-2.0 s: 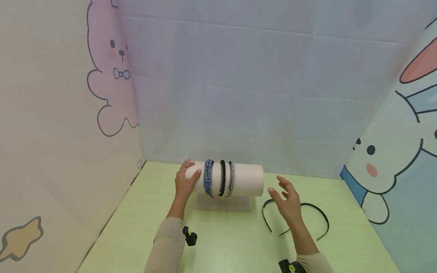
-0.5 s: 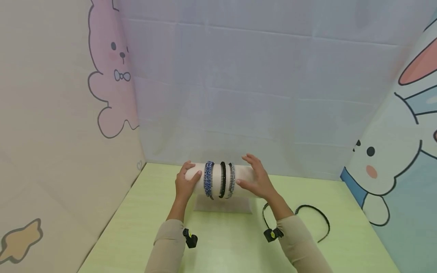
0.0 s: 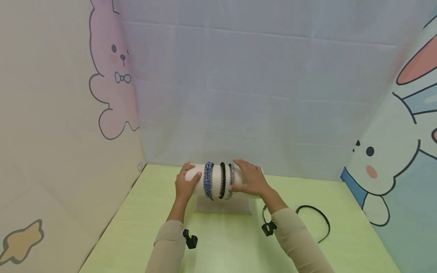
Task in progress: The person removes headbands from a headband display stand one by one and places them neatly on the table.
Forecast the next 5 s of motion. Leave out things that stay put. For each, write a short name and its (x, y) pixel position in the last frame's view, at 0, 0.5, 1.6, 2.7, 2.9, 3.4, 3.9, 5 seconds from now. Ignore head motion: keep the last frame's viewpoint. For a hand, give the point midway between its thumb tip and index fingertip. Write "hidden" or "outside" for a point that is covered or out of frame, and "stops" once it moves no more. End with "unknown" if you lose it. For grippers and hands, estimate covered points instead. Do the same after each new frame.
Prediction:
silver rhinestone headband: (232, 180) (233, 180) (235, 181) (243, 180) (246, 180) (250, 180) (254, 180) (260, 181)
right hand: (230, 173) (229, 178) (230, 178) (237, 178) (240, 179) (245, 179) (248, 179) (254, 178)

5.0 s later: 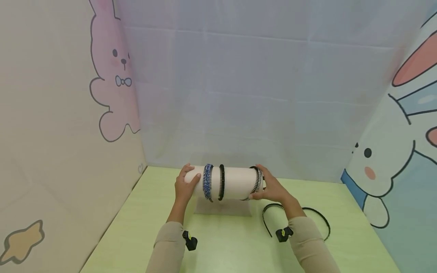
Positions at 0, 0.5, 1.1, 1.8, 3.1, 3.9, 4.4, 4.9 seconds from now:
silver rhinestone headband: (258, 182) (260, 182) (263, 183) (266, 187) (280, 207) (296, 216) (311, 222) (329, 231)
right hand: (252, 180) (254, 181) (258, 181) (263, 184) (286, 202) (302, 208) (314, 212) (334, 221)

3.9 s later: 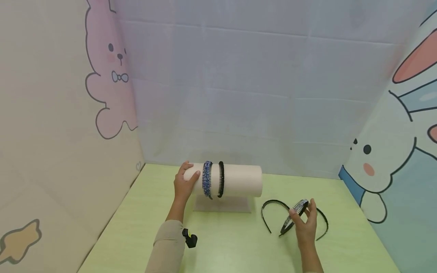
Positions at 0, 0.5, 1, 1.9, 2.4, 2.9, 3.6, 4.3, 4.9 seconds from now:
silver rhinestone headband: (296, 213) (310, 219) (328, 227) (346, 224) stops
right hand: (302, 205) (314, 209) (333, 218) (348, 214) (346, 215) (339, 219) (338, 219) (335, 214) (320, 211)

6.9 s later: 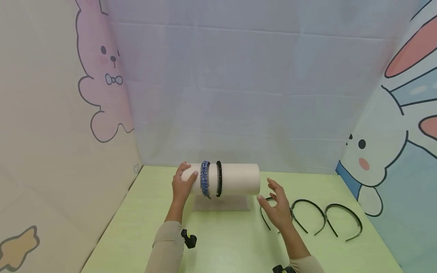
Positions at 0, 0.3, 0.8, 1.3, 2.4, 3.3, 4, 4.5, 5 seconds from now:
right hand: (262, 188) (257, 183) (246, 176) (234, 171) (215, 168) (215, 172) (220, 174) stops

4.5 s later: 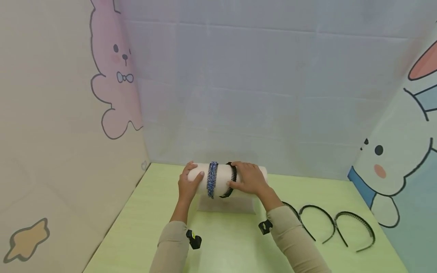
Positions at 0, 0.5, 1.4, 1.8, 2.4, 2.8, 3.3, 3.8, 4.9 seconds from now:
black toothed headband: (233, 180) (234, 180) (241, 181) (242, 181) (246, 182) stops
right hand: (229, 174) (229, 175) (236, 177) (238, 178) (241, 180) (240, 179) stops

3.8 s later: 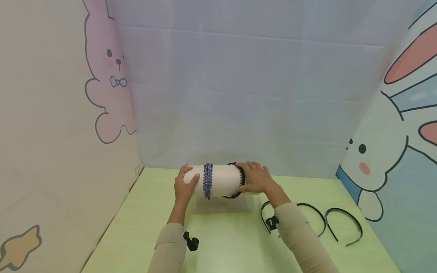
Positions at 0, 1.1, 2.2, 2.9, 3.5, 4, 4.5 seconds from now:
black toothed headband: (242, 180) (241, 181) (250, 182) (257, 183) (259, 183) (262, 182) (264, 183)
right hand: (236, 176) (235, 176) (246, 177) (253, 177) (254, 181) stops

